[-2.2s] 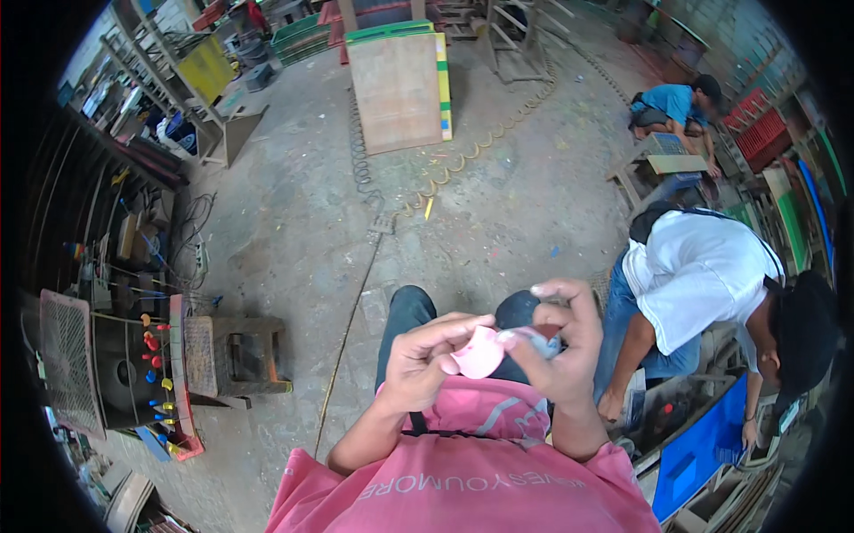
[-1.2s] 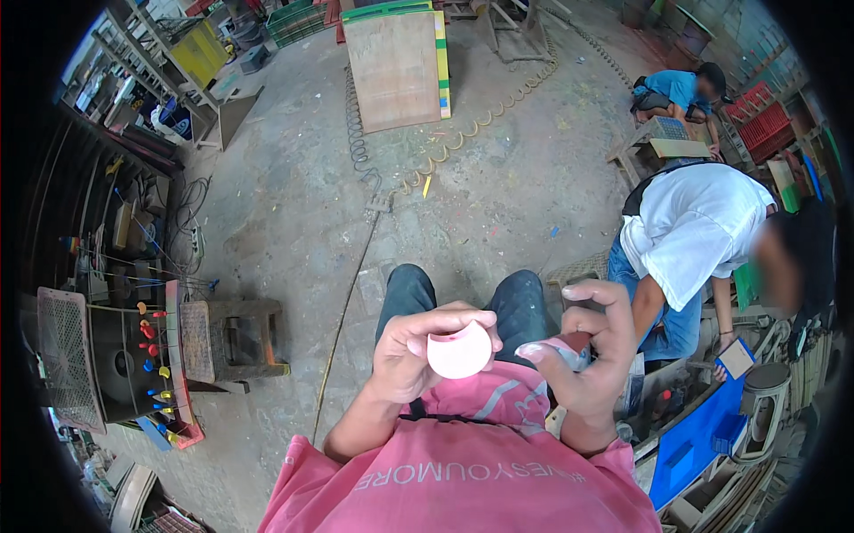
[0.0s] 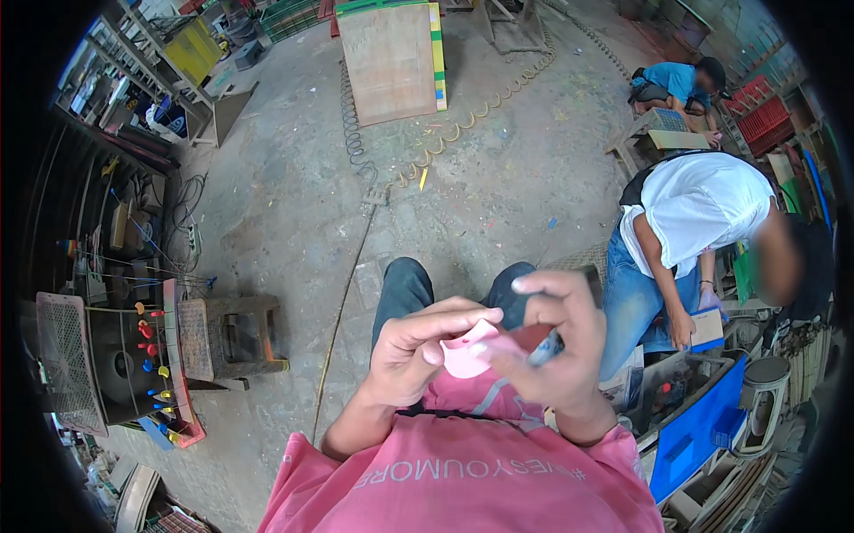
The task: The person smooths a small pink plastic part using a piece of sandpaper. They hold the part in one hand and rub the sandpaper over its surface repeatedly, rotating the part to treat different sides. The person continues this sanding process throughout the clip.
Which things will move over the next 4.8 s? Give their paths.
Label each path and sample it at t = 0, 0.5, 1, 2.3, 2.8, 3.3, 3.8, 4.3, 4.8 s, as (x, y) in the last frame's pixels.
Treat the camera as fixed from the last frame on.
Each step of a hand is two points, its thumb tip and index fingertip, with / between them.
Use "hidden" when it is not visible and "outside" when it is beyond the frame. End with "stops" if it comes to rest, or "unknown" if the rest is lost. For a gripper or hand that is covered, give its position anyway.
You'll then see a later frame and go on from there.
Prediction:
pink crescent-shaped part: (467, 353) (482, 344) (470, 331) (476, 334) (480, 334) (481, 347) (483, 348) (493, 338) (491, 341)
piece of sandpaper: (531, 344) (543, 322) (517, 362) (546, 316) (547, 311) (544, 320) (551, 309) (544, 319) (542, 327)
left hand: (433, 356)/(487, 312) (468, 373)/(480, 308) (463, 374)/(447, 306) (465, 360)/(459, 294) (456, 349)/(476, 297) (448, 353)/(493, 311) (446, 341)/(496, 320) (477, 352)/(489, 333) (480, 350)/(488, 343)
right hand: (491, 334)/(533, 276) (506, 308)/(552, 264) (475, 359)/(518, 302) (502, 310)/(547, 266) (503, 312)/(543, 263) (506, 323)/(546, 265) (512, 316)/(549, 256) (507, 312)/(544, 264) (502, 324)/(546, 276)

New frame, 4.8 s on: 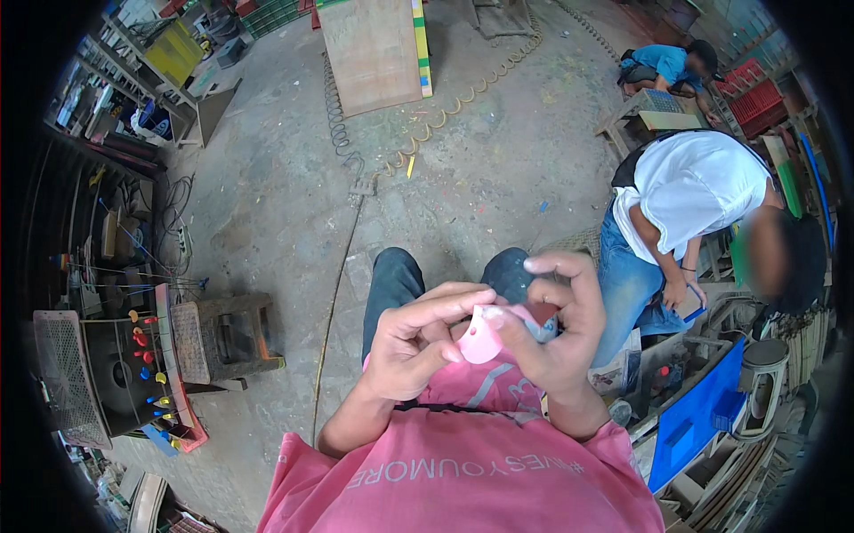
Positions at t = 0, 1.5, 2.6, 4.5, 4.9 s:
pink crescent-shaped part: (479, 337) (470, 315) (472, 321) (461, 335) (460, 334)
piece of sandpaper: (532, 321) (511, 351) (563, 332) (534, 361) (538, 352)
left hand: (468, 347)/(476, 339) (465, 358)/(448, 298) (455, 367)/(436, 293) (478, 381)/(438, 304) (479, 380)/(436, 305)
right hand: (490, 319)/(535, 267) (471, 346)/(512, 294) (522, 328)/(563, 282) (487, 362)/(537, 303) (491, 352)/(537, 292)

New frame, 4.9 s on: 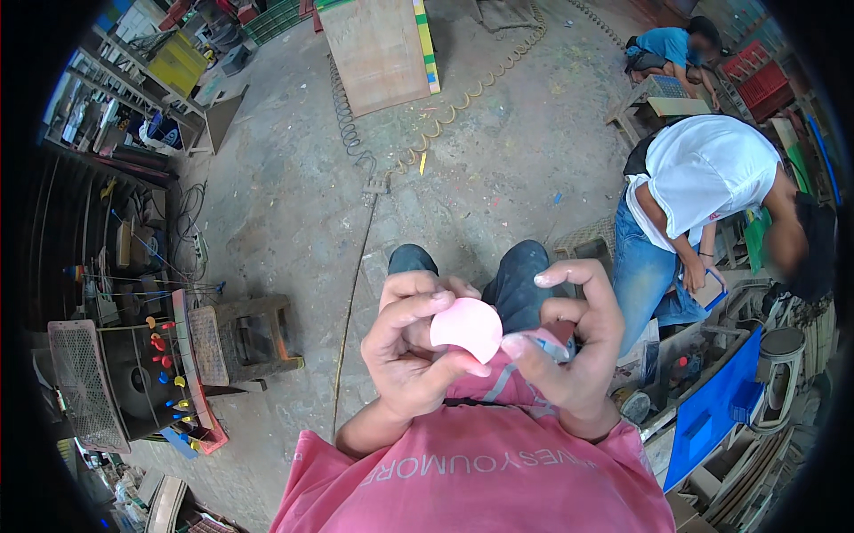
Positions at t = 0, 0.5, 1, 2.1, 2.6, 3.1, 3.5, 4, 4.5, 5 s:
pink crescent-shaped part: (468, 326) (475, 326) (475, 321) (478, 311) (480, 309) (486, 306) (491, 307) (479, 308) (474, 329) (479, 332)
piece of sandpaper: (548, 342) (549, 351) (546, 351) (546, 333) (540, 340) (543, 340) (555, 326) (539, 333) (535, 356) (534, 362)
left hand: (490, 372)/(443, 297) (477, 374)/(447, 283) (467, 365)/(443, 269) (469, 354)/(451, 268) (472, 352)/(449, 265) (479, 349)/(464, 268) (471, 347)/(472, 266) (463, 350)/(465, 254) (483, 363)/(460, 280) (492, 378)/(464, 282)
right hand: (501, 344)/(546, 281) (503, 353)/(548, 289) (501, 352)/(545, 286) (504, 333)/(543, 272) (497, 343)/(540, 277) (499, 336)/(545, 275) (517, 327)/(551, 270) (501, 331)/(537, 274) (493, 360)/(530, 290) (497, 364)/(534, 295)

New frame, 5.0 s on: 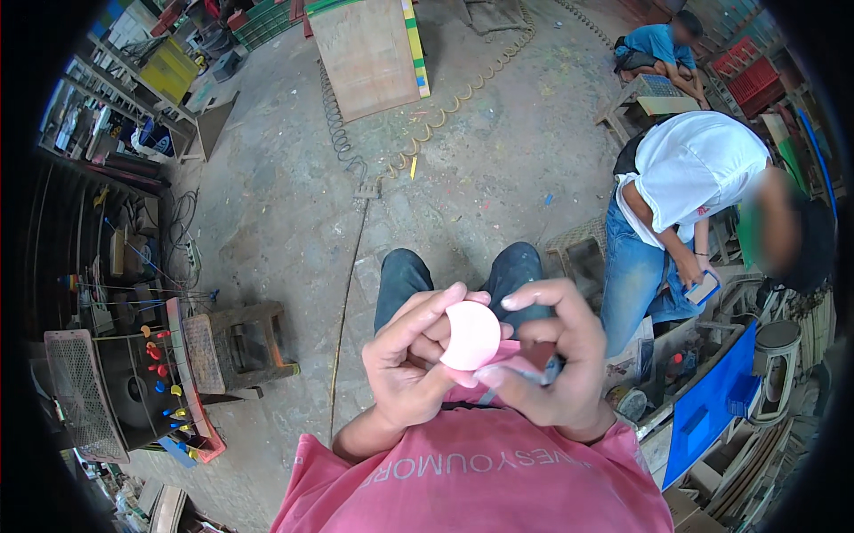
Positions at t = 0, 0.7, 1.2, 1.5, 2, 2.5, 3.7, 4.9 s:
pink crescent-shaped part: (471, 334) (476, 341) (470, 338) (474, 338) (473, 342) (475, 325) (512, 290) (526, 295)
piece of sandpaper: (526, 362) (545, 354) (558, 341) (538, 365) (546, 356) (551, 333) (599, 323) (596, 314)
left hand: (485, 379)/(454, 286) (486, 385)/(457, 293) (446, 376)/(465, 284) (454, 373)/(468, 289) (457, 375)/(469, 293) (455, 356)/(470, 276) (500, 298)/(506, 243) (519, 296)/(526, 273)
right hand: (489, 366)/(524, 297) (498, 356)/(537, 288) (516, 345)/(551, 281) (495, 367)/(537, 298) (501, 360)/(540, 291) (505, 337)/(543, 275) (564, 320)/(596, 272) (555, 305)/(599, 261)

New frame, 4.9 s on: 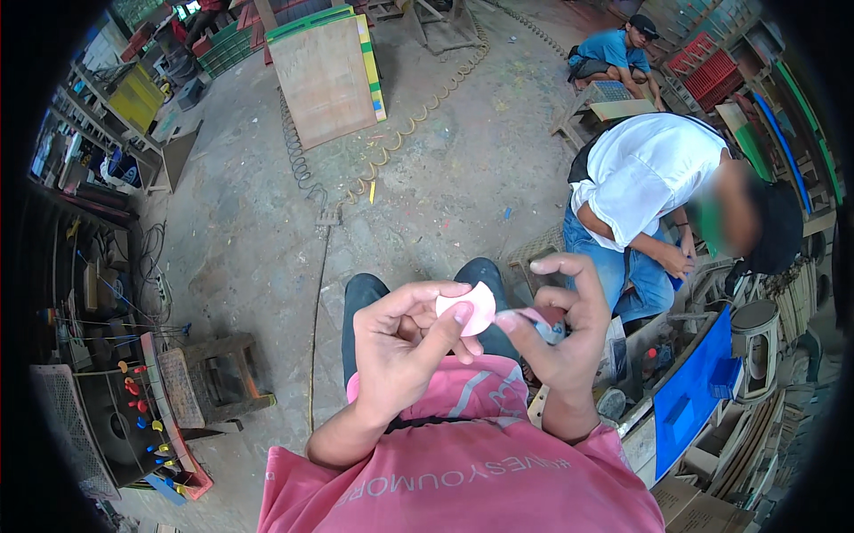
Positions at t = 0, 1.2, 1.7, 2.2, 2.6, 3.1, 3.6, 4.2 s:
pink crescent-shaped part: (468, 309) (463, 321) (465, 322) (483, 306) (483, 299) (479, 308) (479, 320) (477, 328)
piece of sandpaper: (540, 321) (535, 316) (527, 306) (542, 290) (563, 297) (536, 339) (550, 333) (539, 345)
left hand: (462, 310)/(467, 289) (455, 318)/(465, 299) (455, 318)/(467, 302) (477, 304)/(487, 269) (479, 294)/(487, 281) (474, 299)/(484, 290) (471, 310)/(484, 304) (472, 319)/(487, 311)
right hand: (499, 316)/(540, 269) (492, 316)/(530, 263) (483, 343)/(526, 270) (501, 316)/(531, 271) (529, 307)/(543, 294) (498, 333)/(530, 339) (510, 332)/(543, 334) (504, 342)/(535, 342)

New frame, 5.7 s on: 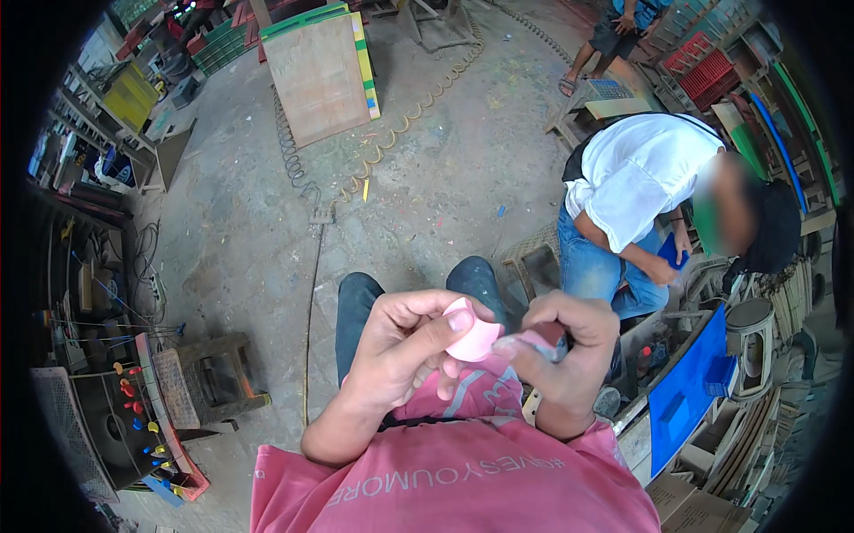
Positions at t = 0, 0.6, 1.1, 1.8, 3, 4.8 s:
pink crescent-shaped part: (471, 332) (468, 328) (461, 321) (459, 323) (467, 341) (445, 345)
piece of sandpaper: (536, 342) (542, 332) (506, 362) (524, 354) (547, 311) (515, 362)
left hand: (460, 314)/(484, 317) (458, 313)/(479, 312) (447, 305)/(470, 302) (451, 312)/(466, 303) (463, 341)/(473, 317) (450, 338)/(457, 313)
right hand: (496, 342)/(528, 340) (498, 334)/(532, 336) (466, 366)/(509, 357) (482, 350)/(524, 347) (494, 347)/(520, 295) (478, 363)/(512, 351)

